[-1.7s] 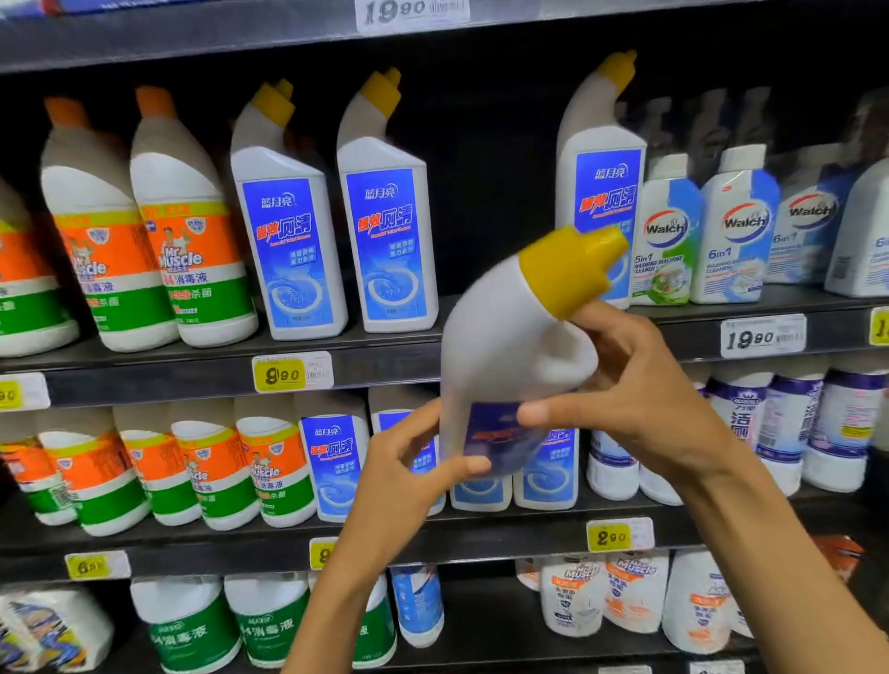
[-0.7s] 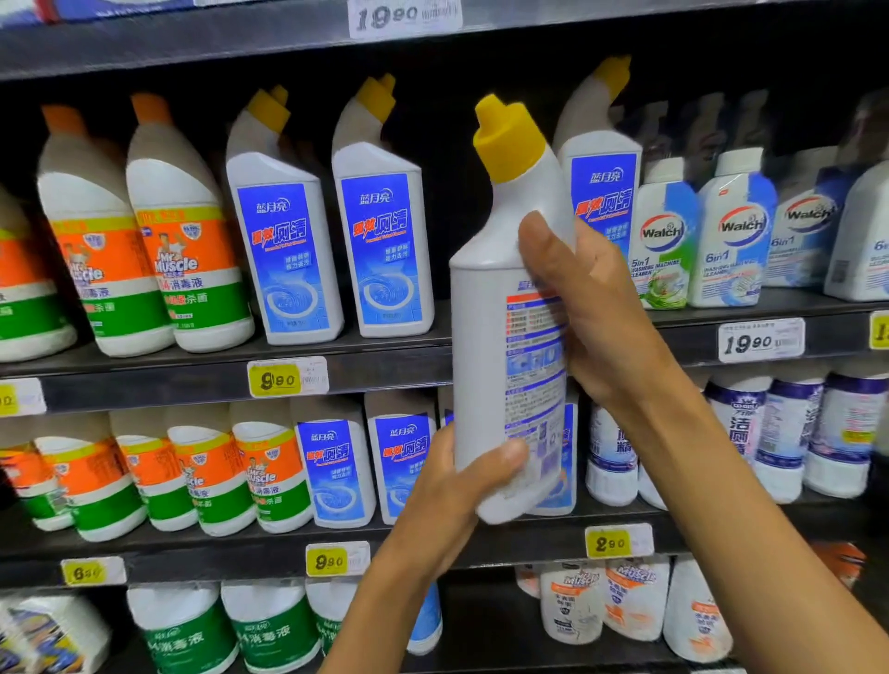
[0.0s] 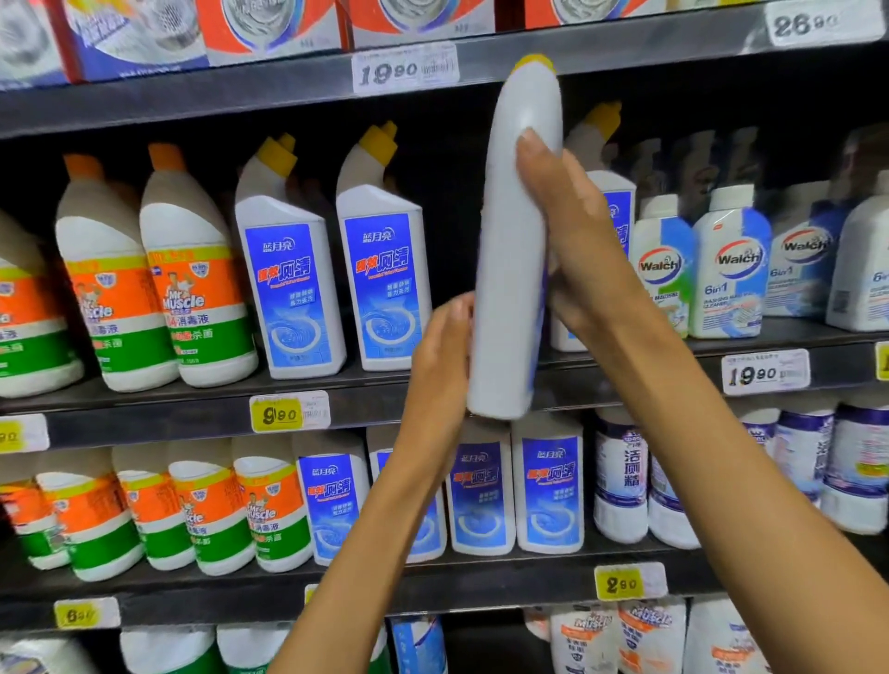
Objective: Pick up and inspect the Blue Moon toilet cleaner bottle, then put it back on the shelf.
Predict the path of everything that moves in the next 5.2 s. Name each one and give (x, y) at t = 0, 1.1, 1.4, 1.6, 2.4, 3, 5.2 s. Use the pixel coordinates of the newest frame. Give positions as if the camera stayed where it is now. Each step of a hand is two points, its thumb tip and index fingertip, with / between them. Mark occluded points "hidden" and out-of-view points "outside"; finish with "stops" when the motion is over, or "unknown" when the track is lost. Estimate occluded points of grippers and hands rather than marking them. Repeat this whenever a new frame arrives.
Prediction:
white Blue Moon toilet cleaner bottle with yellow cap: (511, 250) (482, 254) stops
white Blue Moon toilet cleaner bottle with yellow cap: (611, 215) (611, 215) (611, 215) (611, 215) (616, 232) (667, 305) outside
left hand: (465, 300)/(494, 304) (482, 319)/(450, 286) (484, 331)/(445, 288) (478, 347)/(443, 291) (597, 315)/(564, 295) (592, 343)/(614, 357) (881, 566)/(815, 511)
right hand: (514, 143)/(497, 167) (490, 215)/(509, 185) (481, 218)/(508, 186) (488, 238)/(522, 180) (602, 215)/(635, 175) (685, 222)/(631, 232) (734, 296)/(706, 311)

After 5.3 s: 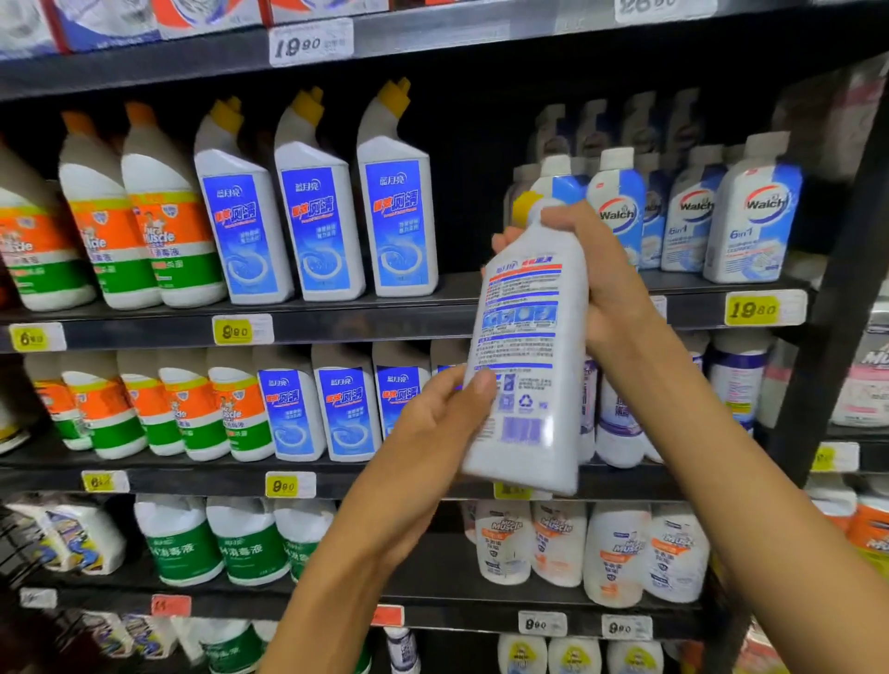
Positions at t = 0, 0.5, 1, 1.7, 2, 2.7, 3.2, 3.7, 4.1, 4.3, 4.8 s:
white Blue Moon toilet cleaner bottle with yellow cap: (528, 347) (517, 348) (505, 319) (495, 317) (503, 333) (516, 301) (520, 313) (527, 336) (511, 277) (510, 232) (511, 186)
left hand: (494, 378)/(517, 374) (493, 367)/(544, 389) (512, 380)/(518, 369) (471, 378)/(484, 370) (467, 358)/(506, 374) (494, 359)/(520, 355) (472, 354)/(519, 355) (507, 372)/(549, 402) (509, 341)/(520, 330) (514, 298)/(518, 296) (489, 280)/(465, 238)
right hand: (529, 210)/(508, 225) (524, 201)/(484, 240) (496, 237)/(488, 241) (488, 304)/(475, 237) (502, 246)/(485, 252) (516, 190)/(518, 209) (522, 202)/(508, 216) (536, 206)/(506, 234) (529, 182)/(518, 181) (515, 159)/(515, 159) (509, 141)/(531, 121)

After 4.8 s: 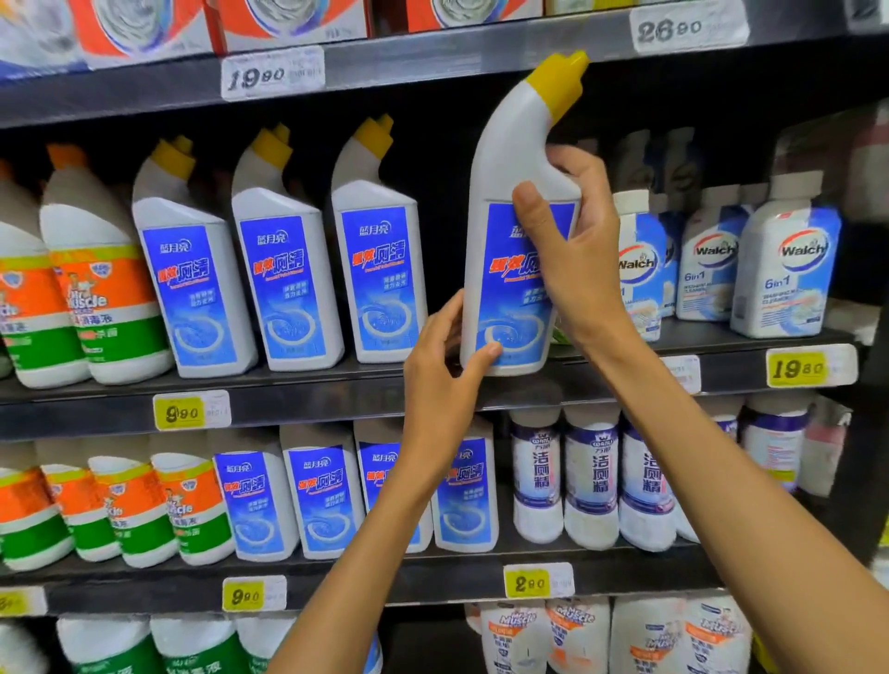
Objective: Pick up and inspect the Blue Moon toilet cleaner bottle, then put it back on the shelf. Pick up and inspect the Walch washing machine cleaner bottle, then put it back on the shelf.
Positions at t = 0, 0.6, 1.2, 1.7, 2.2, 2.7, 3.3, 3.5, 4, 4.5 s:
white Blue Moon toilet cleaner bottle with yellow cap: (521, 236) (484, 245) (464, 247) stops
green and white Walch 5in1 cleaner bottle: (606, 283) (606, 283) (606, 283) (550, 262) (651, 305) (707, 446) (754, 510) (744, 505) (715, 502) (714, 518)
left hand: (495, 345)/(463, 294) (473, 332)/(446, 298) (459, 348)/(435, 304) (526, 345)/(524, 298) (589, 353)/(574, 333) (664, 482)/(633, 433) (599, 461)/(627, 459) (617, 469)/(674, 491) (588, 451)/(684, 476) (641, 466)/(712, 481)
right hand: (521, 185)/(545, 161) (482, 222)/(513, 181) (462, 240)/(499, 192) (525, 238)/(561, 195) (584, 226)/(575, 238) (595, 298)/(569, 315) (617, 350)/(599, 364) (641, 338)/(608, 352) (608, 341)/(589, 370) (599, 384)/(581, 417)

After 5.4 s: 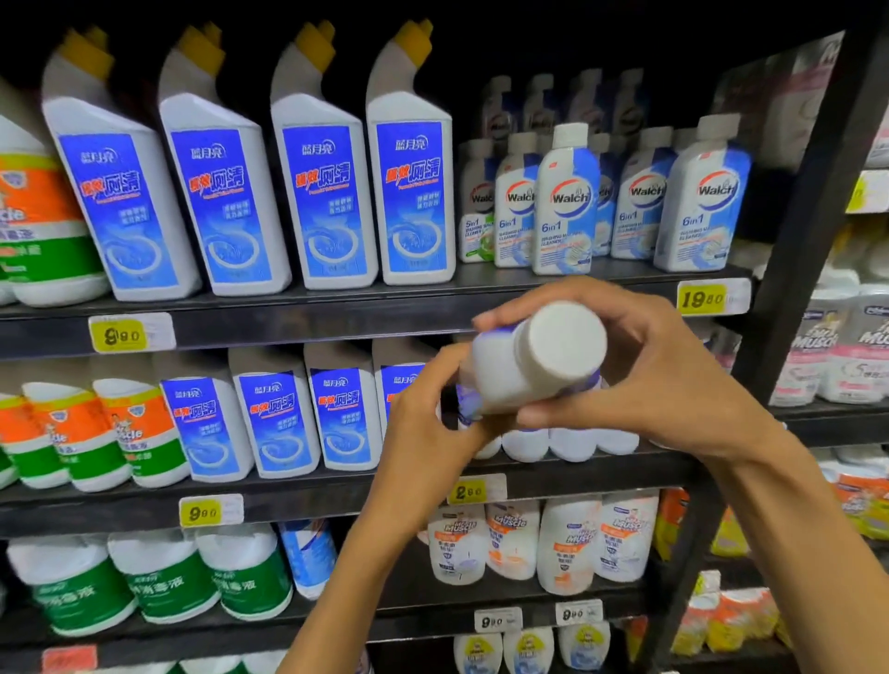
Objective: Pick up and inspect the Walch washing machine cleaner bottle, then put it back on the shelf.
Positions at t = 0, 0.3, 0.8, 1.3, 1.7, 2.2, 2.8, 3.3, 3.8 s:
green and white Walch 5in1 cleaner bottle: (521, 368) (580, 359) (568, 313) (535, 265) (521, 200) (507, 204) stops
blue and white Walch 6in1 cleaner bottle: (567, 202) (567, 202) (567, 202) (567, 202) (567, 202) (567, 202) (567, 202) (577, 203) (614, 279)
left hand: (521, 408)/(513, 342) (560, 400)/(554, 371) (535, 318)/(620, 354) (527, 277)/(560, 307) (517, 268)/(484, 218) (504, 263)/(472, 225) (484, 270)/(466, 238) (556, 280)/(535, 225) (561, 301)/(595, 302)
right hand: (510, 417)/(500, 313) (563, 291)/(535, 253) (563, 224)/(521, 236) (538, 210)/(517, 198) (497, 164)/(526, 137) (504, 199)/(532, 152) (503, 206)/(527, 155) (569, 194)/(593, 179) (627, 195)/(585, 209)

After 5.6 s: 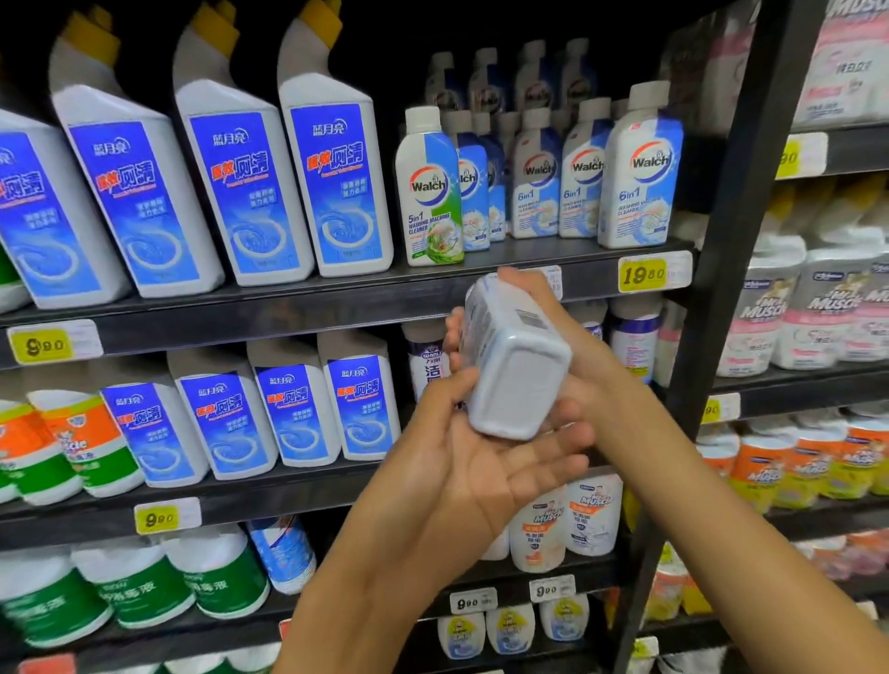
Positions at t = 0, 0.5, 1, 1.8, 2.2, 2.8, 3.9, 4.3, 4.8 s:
blue and white Walch 6in1 cleaner bottle: (511, 354) (473, 306) (484, 343) (514, 348) (595, 285) (560, 203) (499, 181) stops
left hand: (491, 365)/(566, 381) (441, 342)/(514, 334) (490, 387)/(467, 319) (557, 415)/(543, 380) (546, 332)/(535, 316) (495, 260)/(544, 259) (484, 248)/(463, 210) (485, 242)/(470, 221) (572, 231)/(579, 197)
right hand: (482, 270)/(453, 310) (489, 242)/(456, 250) (481, 398)/(473, 297) (518, 246)/(482, 243) (578, 204)/(557, 216) (575, 134)/(543, 121) (514, 171)/(518, 134) (506, 184)/(516, 154) (609, 159)/(671, 105)

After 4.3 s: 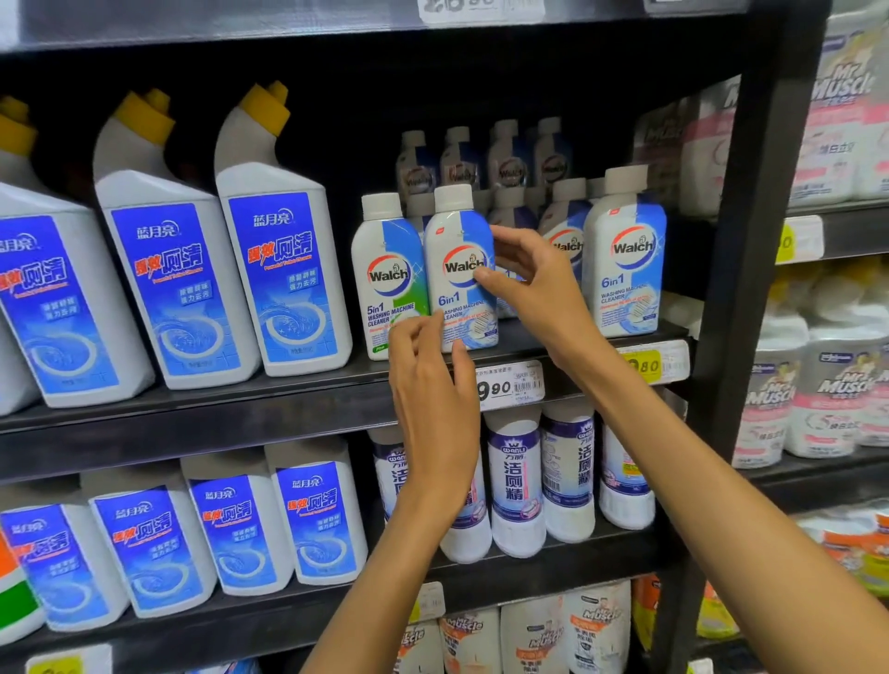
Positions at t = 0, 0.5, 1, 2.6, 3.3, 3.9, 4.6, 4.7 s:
blue and white Walch 6in1 cleaner bottle: (624, 254) (623, 254) (593, 335) (600, 450) (600, 437) (606, 381) (563, 261) (560, 258)
left hand: (453, 337)/(437, 311) (552, 324)/(557, 286) (568, 384)/(584, 362) (596, 478)/(606, 432) (641, 537)/(594, 473) (602, 482)/(577, 408) (563, 327)/(518, 277) (559, 327)/(518, 282)
right hand: (476, 270)/(487, 237) (588, 243)/(650, 187) (632, 245)/(581, 245) (586, 332)/(539, 367) (616, 413)/(595, 342) (643, 353)/(617, 291) (574, 239)/(584, 210) (566, 262)/(579, 212)

